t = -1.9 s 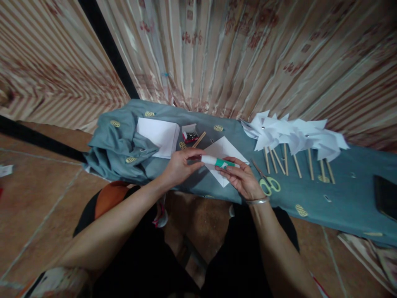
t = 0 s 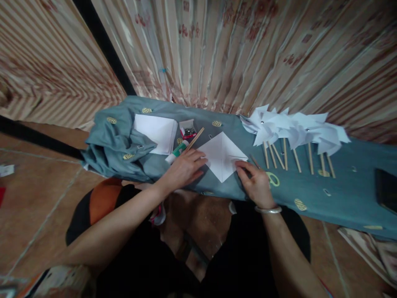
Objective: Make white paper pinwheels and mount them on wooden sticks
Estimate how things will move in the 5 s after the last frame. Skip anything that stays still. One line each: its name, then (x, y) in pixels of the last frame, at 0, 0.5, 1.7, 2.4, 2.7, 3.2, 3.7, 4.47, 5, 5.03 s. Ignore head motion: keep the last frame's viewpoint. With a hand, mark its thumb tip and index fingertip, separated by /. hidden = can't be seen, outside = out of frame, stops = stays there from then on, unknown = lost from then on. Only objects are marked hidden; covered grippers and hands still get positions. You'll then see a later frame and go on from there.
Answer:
left hand: (201, 169)/(206, 161) (215, 171)/(215, 172) (213, 175)/(215, 177) (213, 172)/(215, 176) (213, 173)/(217, 171) (211, 173)/(215, 174) stops
right hand: (237, 168)/(233, 164) (234, 176)/(227, 167) (232, 178)/(226, 170) (220, 171)/(219, 171) (220, 168)/(219, 168) (221, 169)/(219, 167) (221, 169)/(218, 167) (220, 172)/(212, 161) (216, 175)/(210, 160) (217, 174)/(210, 161)

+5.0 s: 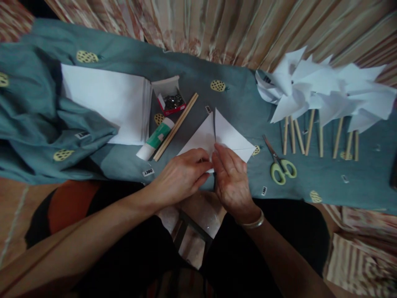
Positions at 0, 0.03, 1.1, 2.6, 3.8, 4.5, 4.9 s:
white paper square for a pinwheel: (216, 147) (216, 146) (217, 148) (228, 159) (227, 157) stops
left hand: (208, 173)/(214, 171) (208, 173)/(213, 171) (207, 169)/(213, 161) (215, 193)/(226, 183) (217, 190)/(224, 187) stops
right hand: (216, 171)/(207, 152) (217, 171)/(208, 152) (253, 159)/(253, 149) (235, 179)/(233, 180) (230, 172)/(230, 170) (229, 172)/(228, 169) (229, 174)/(222, 160)

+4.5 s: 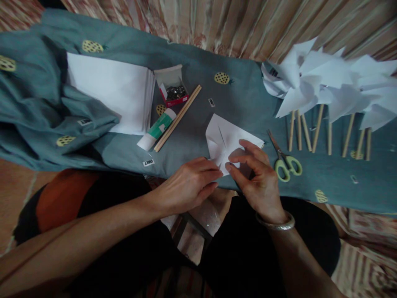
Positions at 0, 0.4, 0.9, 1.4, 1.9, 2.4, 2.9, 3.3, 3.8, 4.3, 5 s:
white paper square for a pinwheel: (227, 150) (227, 148) (228, 148) (230, 151) (229, 151) (226, 152) (225, 152) (226, 152) (223, 146) (220, 146) (220, 145)
left hand: (216, 182)/(224, 180) (216, 182)/(223, 181) (216, 182)/(223, 181) (216, 181)/(217, 178) (207, 163)/(212, 161) (214, 172)/(220, 164) (218, 181)/(217, 176) (217, 177)/(216, 177) (215, 177)/(226, 167) (214, 177)/(217, 175) (214, 176)/(215, 176)
right hand: (230, 165)/(229, 163) (230, 167)/(222, 153) (231, 173)/(220, 153) (246, 165)/(240, 142) (260, 148)/(264, 132) (248, 166)/(251, 148) (254, 173)/(237, 161) (243, 171)/(237, 161) (231, 161)/(228, 162) (226, 158)/(224, 160) (226, 158)/(225, 160)

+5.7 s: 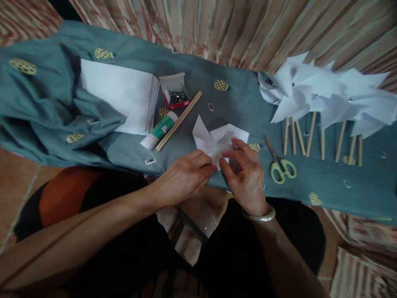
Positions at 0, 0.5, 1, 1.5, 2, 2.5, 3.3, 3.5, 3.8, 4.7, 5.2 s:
left hand: (212, 175)/(213, 176) (211, 174)/(212, 177) (211, 176)/(213, 176) (212, 176)/(211, 175) (212, 176)/(211, 175) (213, 174)/(212, 172) (201, 147)/(210, 146) (219, 172)/(220, 164) (218, 172)/(215, 171) (196, 168)/(197, 168) (207, 171)/(207, 169)
right hand: (223, 160)/(220, 157) (223, 162)/(216, 151) (219, 166)/(209, 150) (219, 166)/(209, 150) (224, 159)/(212, 150) (246, 141)/(245, 128) (254, 162)/(252, 153) (259, 161)/(258, 152) (262, 162)/(259, 152) (234, 175)/(225, 171) (242, 171)/(233, 165)

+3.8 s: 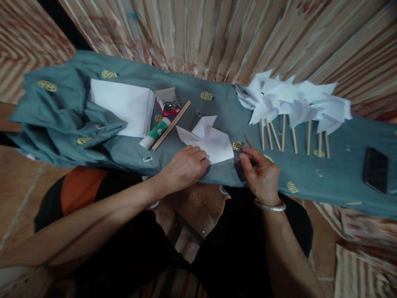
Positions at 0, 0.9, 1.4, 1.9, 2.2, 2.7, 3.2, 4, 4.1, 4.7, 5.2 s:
left hand: (207, 167)/(205, 167) (187, 163)/(189, 164) (197, 166)/(198, 165) unknown
right hand: (242, 156)/(240, 148) (219, 167)/(211, 164) (225, 163)/(218, 159) (223, 171)/(218, 165) (223, 165)/(216, 164) (217, 156)/(212, 156) (211, 152)/(208, 152) (211, 154)/(209, 153) (211, 155)/(209, 154) (211, 157)/(206, 154) (210, 157)/(203, 150)

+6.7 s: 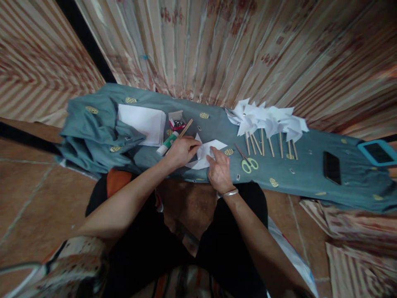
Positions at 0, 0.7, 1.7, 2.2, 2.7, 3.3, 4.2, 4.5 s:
left hand: (198, 147)/(201, 147) (209, 143)/(213, 144) (205, 157)/(210, 160) (205, 157)/(209, 161) (205, 153)/(209, 156) (193, 145)/(199, 141) (198, 139)/(201, 144) (199, 142)/(207, 147)

